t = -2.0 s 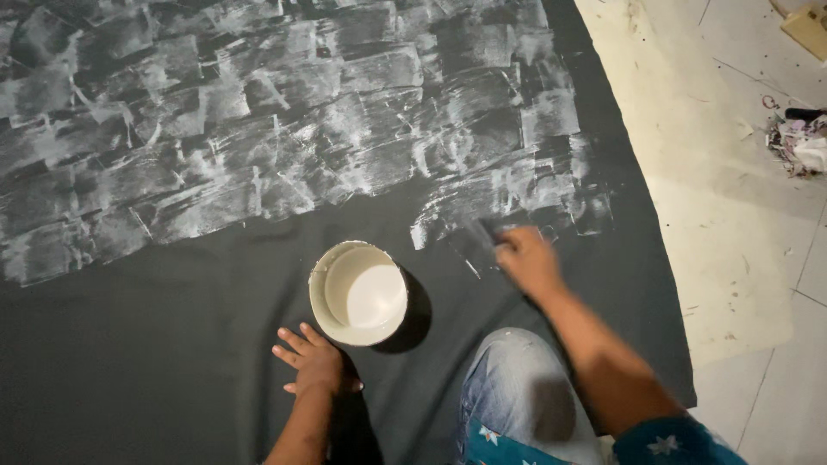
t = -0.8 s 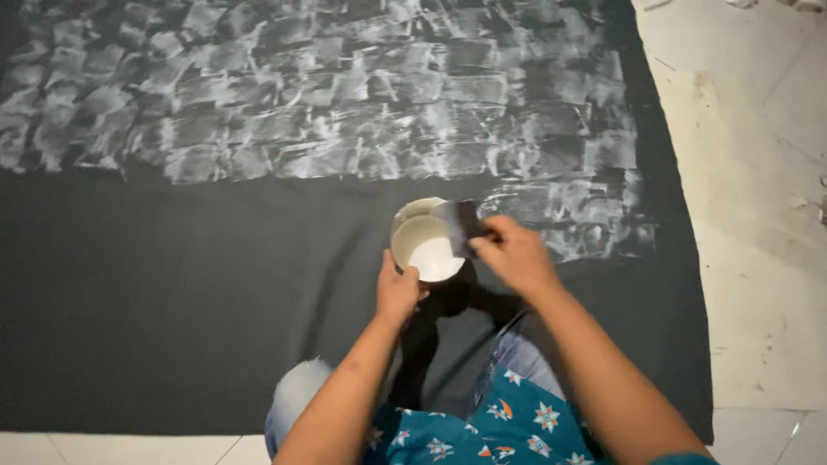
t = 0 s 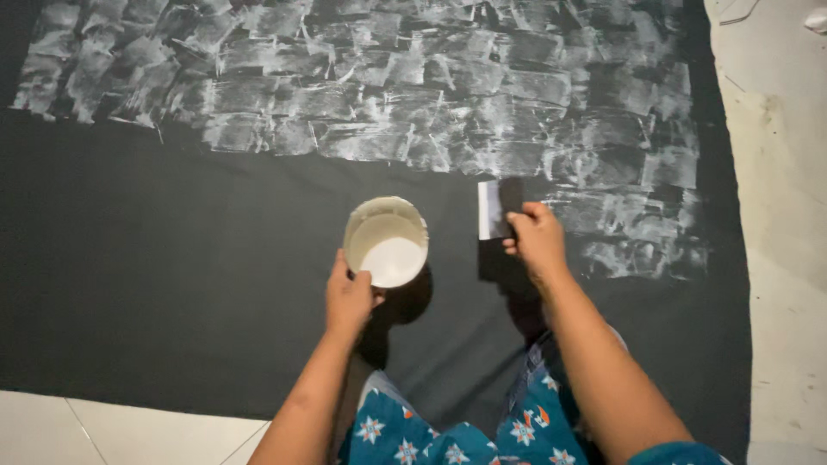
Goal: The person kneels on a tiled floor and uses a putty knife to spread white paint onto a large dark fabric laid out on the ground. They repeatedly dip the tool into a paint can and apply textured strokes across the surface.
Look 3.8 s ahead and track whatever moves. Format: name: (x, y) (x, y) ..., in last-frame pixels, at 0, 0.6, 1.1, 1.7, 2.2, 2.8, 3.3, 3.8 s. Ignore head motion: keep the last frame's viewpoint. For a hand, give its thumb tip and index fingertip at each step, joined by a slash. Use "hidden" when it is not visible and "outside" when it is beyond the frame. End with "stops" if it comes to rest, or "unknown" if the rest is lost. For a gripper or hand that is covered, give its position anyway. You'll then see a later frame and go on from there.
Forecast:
paint can: (386, 243) (343, 237) stops
black putty knife: (500, 208) (519, 201) (466, 191) (563, 242) (458, 237) (567, 252) (377, 206) (334, 225)
left hand: (365, 275)/(345, 245) (284, 279)/(293, 273) (328, 322)/(255, 318) (338, 309)/(270, 301) (330, 313)/(258, 307) (328, 314)/(256, 307) (336, 309)/(262, 304) (337, 309)/(264, 304)
right hand: (511, 214)/(517, 206) (522, 207)/(538, 202) (476, 200)/(488, 188) (569, 249)/(581, 242) (469, 254)/(478, 244) (577, 263)/(588, 255) (403, 222)/(404, 205) (361, 231)/(357, 223)

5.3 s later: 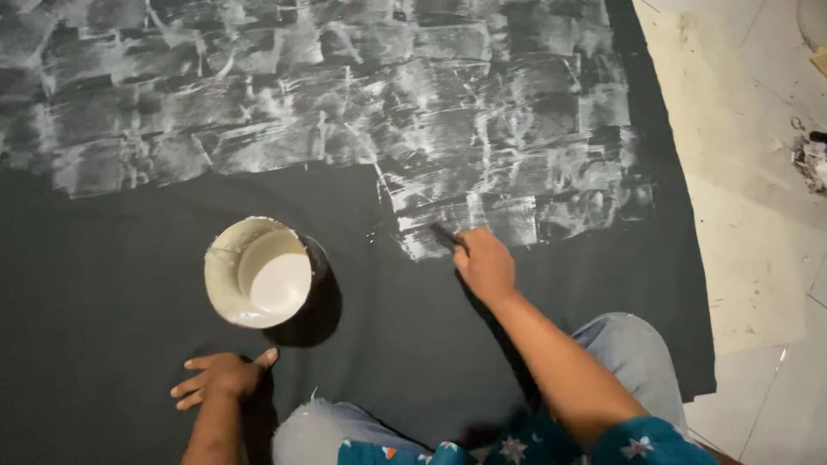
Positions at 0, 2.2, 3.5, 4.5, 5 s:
paint can: (264, 273) (264, 273) (134, 285) (59, 325) (59, 325)
black putty knife: (443, 238) (490, 261) (460, 259) (459, 248) (480, 279)
right hand: (468, 249)/(471, 239) (495, 260)/(496, 263) (464, 261)/(465, 265) (457, 269)/(464, 259) (475, 292)/(482, 286)

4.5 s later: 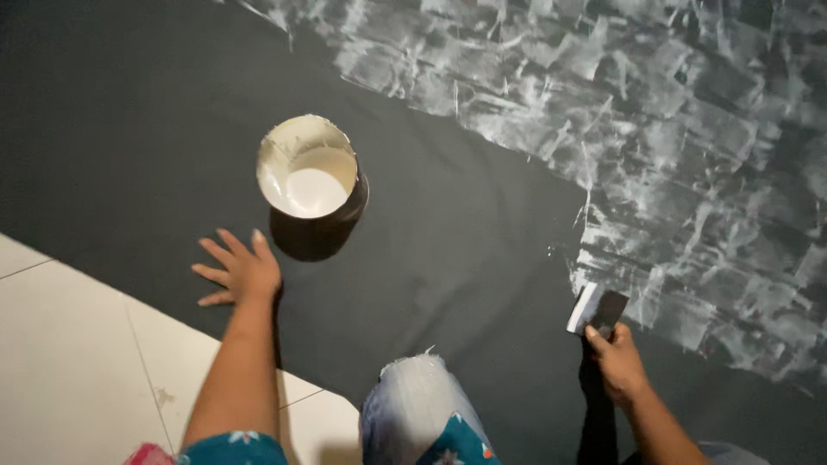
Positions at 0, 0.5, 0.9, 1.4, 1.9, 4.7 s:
black putty knife: (597, 310) (601, 350) (598, 356) (559, 295) (317, 194) (625, 278)
left hand: (258, 235)/(220, 232) (228, 201)/(177, 215) (225, 200)/(175, 221) (236, 192)/(186, 205) (233, 194)/(188, 205) (215, 192)/(174, 198)
right hand: (585, 327)/(593, 322) (592, 359)/(597, 357) (586, 354)/(594, 360) (560, 305)/(565, 308) (328, 218)/(334, 215) (619, 281)/(634, 292)

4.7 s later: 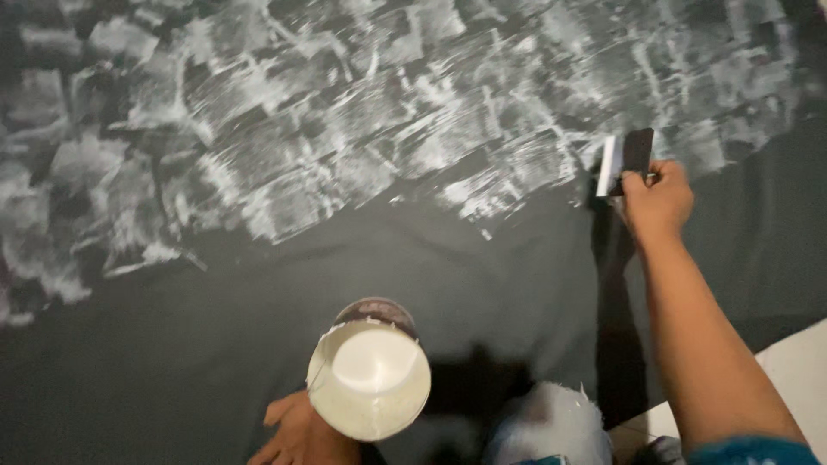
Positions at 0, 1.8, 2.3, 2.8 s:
black putty knife: (625, 163) (606, 199) (603, 200) (621, 205)
right hand: (625, 170)/(641, 166) (607, 209)/(622, 197) (606, 210)/(613, 199) (614, 214)/(629, 210)

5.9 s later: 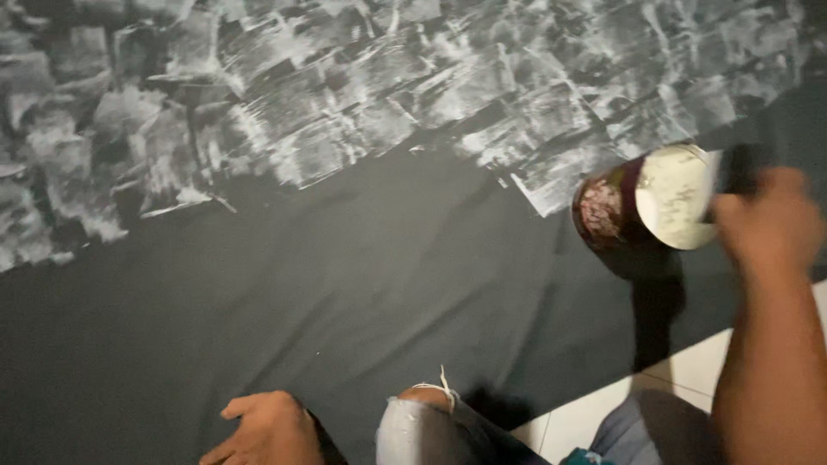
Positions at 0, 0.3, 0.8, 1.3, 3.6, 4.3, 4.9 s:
black putty knife: (730, 178) (503, 182) (485, 132) (484, 134) (608, 201) (545, 192) (410, 230)
right hand: (715, 206)/(749, 184) (513, 196)/(530, 172) (479, 144)/(493, 125) (489, 154)/(500, 139) (622, 218)/(643, 203) (546, 210)/(559, 200) (412, 262)/(414, 253)

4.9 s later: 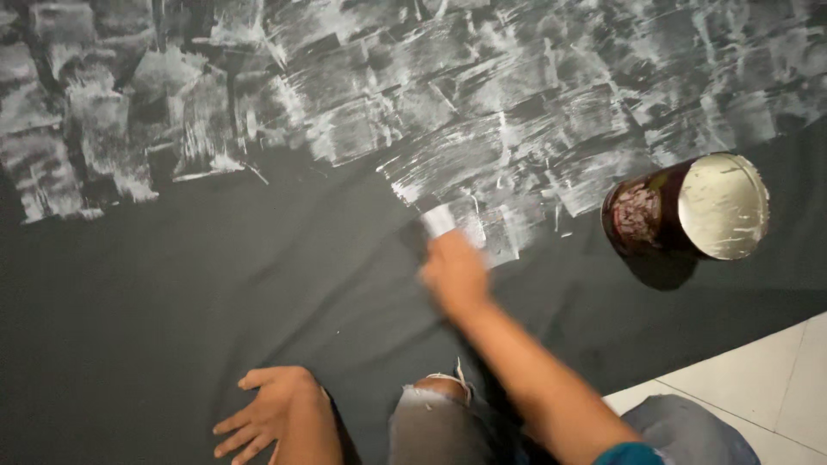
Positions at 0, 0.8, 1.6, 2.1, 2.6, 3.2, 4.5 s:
black putty knife: (438, 220) (684, 194) (399, 203) (355, 196) (349, 157) (467, 169) (422, 236)
right hand: (437, 252)/(440, 243) (686, 216)/(703, 209) (417, 210)/(428, 201) (357, 221)/(366, 208) (351, 174)/(358, 164) (464, 189)/(471, 179) (427, 241)/(433, 244)

